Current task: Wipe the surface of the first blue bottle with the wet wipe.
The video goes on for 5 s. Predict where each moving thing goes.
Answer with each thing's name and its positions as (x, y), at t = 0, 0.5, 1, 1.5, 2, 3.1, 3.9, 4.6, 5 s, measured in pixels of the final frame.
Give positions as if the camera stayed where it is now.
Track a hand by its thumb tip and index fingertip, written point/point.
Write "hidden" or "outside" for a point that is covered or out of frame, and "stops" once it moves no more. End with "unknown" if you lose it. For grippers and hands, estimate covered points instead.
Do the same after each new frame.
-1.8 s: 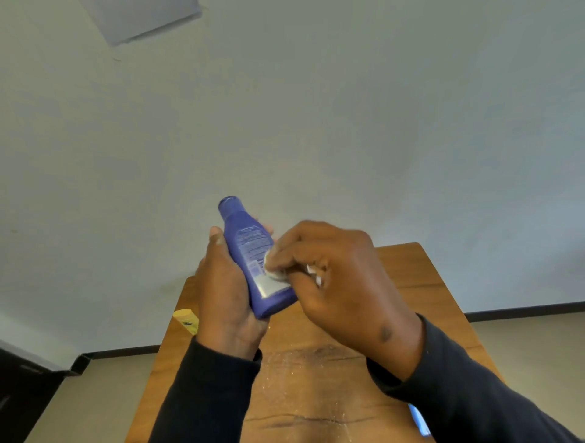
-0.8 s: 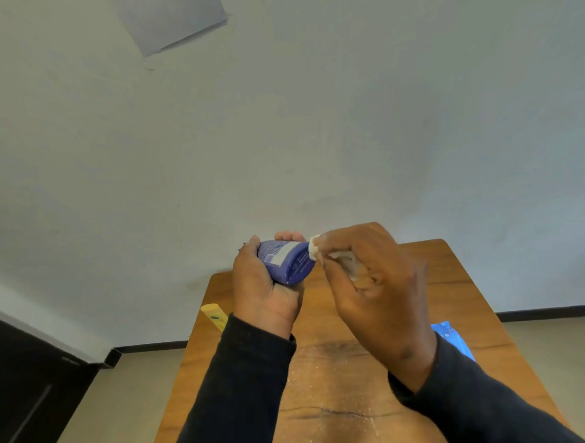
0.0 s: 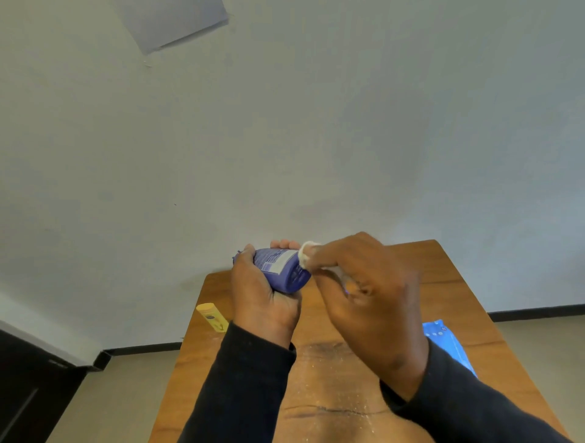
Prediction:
blue bottle with white label: (279, 268) (273, 266) (311, 269) (316, 252) (318, 263) (309, 261) (300, 262) (296, 279) (292, 284)
crumpled white wet wipe: (309, 256) (288, 281) (362, 240) (371, 237) (364, 252) (349, 249) (337, 245) (310, 263) (337, 254)
left hand: (261, 239)/(280, 241) (259, 239)/(276, 243) (322, 223)/(309, 213) (348, 249)/(336, 248) (348, 253)/(337, 258) (336, 260)/(327, 261) (323, 262)/(315, 262) (321, 281)/(315, 279) (305, 269)/(301, 274)
right hand: (316, 258)/(316, 256) (292, 288)/(295, 285) (357, 235)/(361, 222) (356, 242)/(350, 226) (339, 253)/(329, 246) (329, 242)/(320, 241) (317, 244)/(309, 245) (297, 254)/(291, 258) (327, 245)/(323, 249)

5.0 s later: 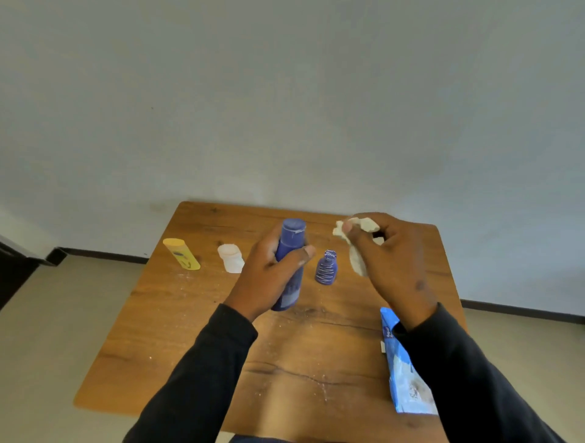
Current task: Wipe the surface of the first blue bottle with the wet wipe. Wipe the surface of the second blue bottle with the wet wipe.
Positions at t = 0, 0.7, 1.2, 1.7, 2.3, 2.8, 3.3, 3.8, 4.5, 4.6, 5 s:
blue bottle with white label: (290, 260) (282, 251) (283, 256) (283, 259) (279, 262) stops
blue bottle with white zigzag marks: (326, 268) (326, 268) (326, 268) (326, 268) (326, 268) (326, 268) (311, 231) (260, 225) (215, 233) (208, 234) (180, 235)
crumpled white wet wipe: (356, 239) (291, 289) (281, 299) (280, 296) (308, 321) (338, 305) (329, 258) (281, 184) (190, 194) (191, 176) (155, 187)
left hand: (312, 248)/(303, 248) (286, 253)/(283, 234) (279, 259)/(282, 247) (279, 261)/(282, 246) (299, 278)/(288, 269) (333, 272)/(314, 253) (323, 229)/(307, 231) (234, 177)/(270, 199) (187, 187)/(220, 203) (183, 184)/(208, 207) (111, 174)/(193, 190)
right hand: (347, 223)/(341, 228) (288, 283)/(296, 250) (275, 289)/(286, 262) (279, 287)/(287, 268) (302, 312)/(305, 293) (336, 295)/(343, 270) (328, 256)/(318, 233) (283, 187)/(272, 176) (196, 192)/(190, 191) (199, 172)/(193, 173) (164, 192)/(154, 189)

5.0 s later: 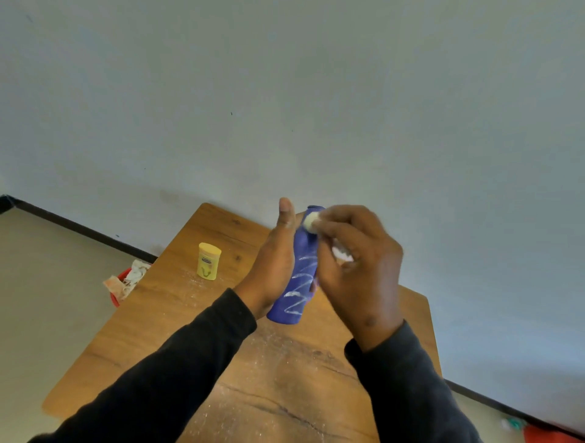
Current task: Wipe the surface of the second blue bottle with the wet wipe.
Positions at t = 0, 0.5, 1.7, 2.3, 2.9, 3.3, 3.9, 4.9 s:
blue bottle with white zigzag marks: (300, 268) (291, 263) (298, 257) (277, 235) (269, 224) (262, 222) (270, 246) (275, 250)
crumpled white wet wipe: (316, 225) (296, 247) (301, 244) (278, 268) (288, 248) (261, 261) (288, 237) (291, 235)
left hand: (289, 202)/(332, 233) (281, 198)/(323, 218) (282, 191)/(324, 211) (249, 176)/(299, 188) (239, 170)/(289, 177) (237, 175)/(281, 177) (246, 171)/(293, 205) (269, 184)/(304, 222)
right hand: (321, 231)/(316, 227) (306, 252)/(304, 250) (307, 240)/(311, 236) (282, 264)/(283, 258) (296, 245)/(295, 241) (267, 258)/(265, 255) (276, 225)/(273, 225) (302, 227)/(294, 227)

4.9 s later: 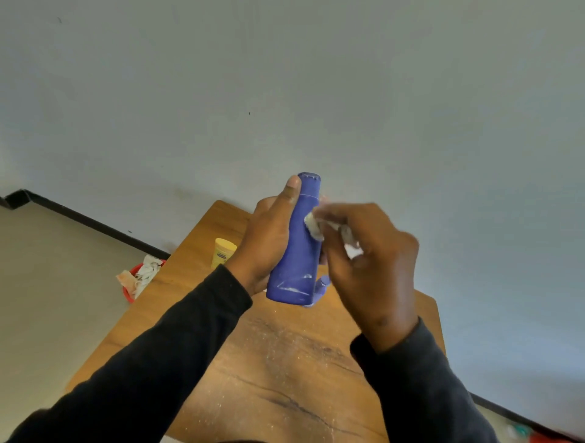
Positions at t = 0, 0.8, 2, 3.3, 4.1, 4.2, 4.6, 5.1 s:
blue bottle with white zigzag marks: (300, 242) (297, 227) (282, 221) (306, 254) (262, 228) (260, 228) (278, 219) (294, 214)
crumpled white wet wipe: (318, 227) (299, 242) (301, 230) (309, 216) (295, 263) (291, 269) (287, 286) (303, 297)
left hand: (296, 180)/(328, 216) (278, 169)/(318, 187) (252, 166)/(285, 177) (295, 194)/(323, 219) (251, 184)/(255, 193) (247, 185)/(251, 194) (249, 184)/(270, 193) (252, 179)/(288, 177)
right hand: (328, 220)/(321, 220) (314, 241)/(307, 241) (314, 227)/(304, 229) (321, 210)/(312, 216) (307, 262)/(300, 254) (298, 268)/(293, 261) (283, 281)/(277, 271) (288, 286)/(284, 275)

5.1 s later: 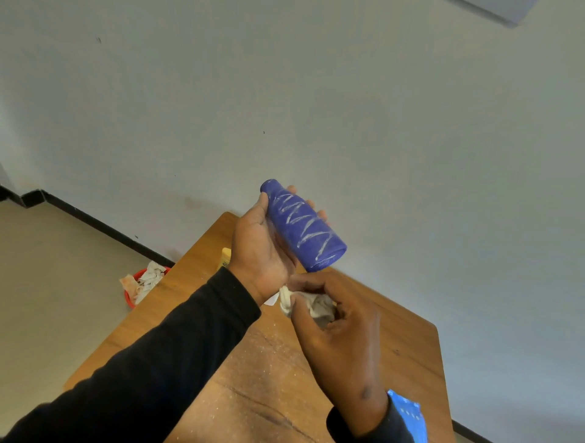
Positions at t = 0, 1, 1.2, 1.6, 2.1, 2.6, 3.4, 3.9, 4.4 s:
blue bottle with white zigzag marks: (303, 227) (306, 253) (318, 261) (314, 262) (307, 263) (322, 266) (313, 253) (301, 239) (301, 245)
crumpled white wet wipe: (309, 304) (319, 245) (335, 216) (337, 233) (332, 258) (351, 229) (326, 236) (301, 262) (322, 264)
left hand: (267, 192)/(300, 193) (305, 208)/(335, 222) (306, 199)/(342, 228) (302, 198)/(344, 246) (309, 197)/(345, 230) (328, 208)/(340, 247) (302, 189)/(338, 222) (277, 180)/(328, 200) (279, 183)/(329, 205)
right hand: (295, 294)/(293, 282) (323, 244)/(321, 242) (338, 218)/(333, 215) (325, 222)/(323, 216) (316, 245)/(313, 250) (347, 220)/(344, 230) (328, 244)/(325, 236) (310, 267)/(306, 264) (329, 264)/(323, 260)

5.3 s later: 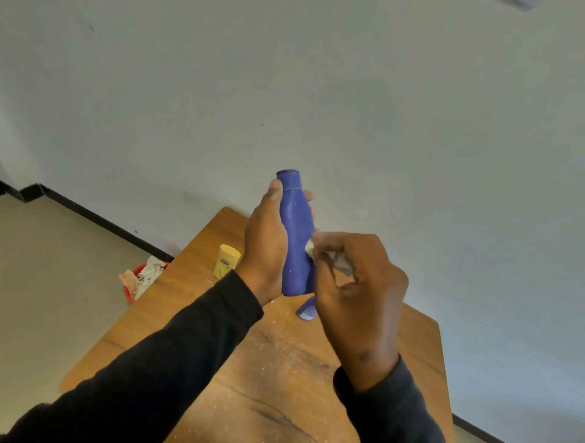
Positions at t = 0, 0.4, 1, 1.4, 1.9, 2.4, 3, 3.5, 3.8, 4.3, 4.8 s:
blue bottle with white zigzag marks: (296, 235) (291, 230) (293, 235) (298, 231) (306, 246) (319, 261) (306, 249) (315, 256) (319, 268) (305, 246) (283, 234)
crumpled white wet wipe: (324, 255) (335, 264) (292, 275) (294, 254) (323, 261) (342, 229) (316, 249) (331, 243) (349, 252) (312, 280) (332, 279)
left hand: (274, 182)/(310, 195) (268, 180)/(304, 192) (274, 183)/(311, 201) (279, 185)/(314, 198) (292, 192)/(321, 221) (312, 199)/(329, 231) (302, 183)/(322, 214) (314, 190)/(331, 217) (336, 201)/(342, 234) (318, 193)/(319, 214) (264, 177)/(297, 202)
right hand: (326, 252)/(316, 249) (334, 262)/(329, 253) (303, 269)/(296, 270) (299, 256)/(296, 256) (314, 260)/(311, 256) (339, 222)/(334, 222) (323, 252)/(318, 250) (342, 248)/(336, 243) (346, 245)/(340, 241) (320, 273)/(312, 274) (329, 277)/(314, 276)

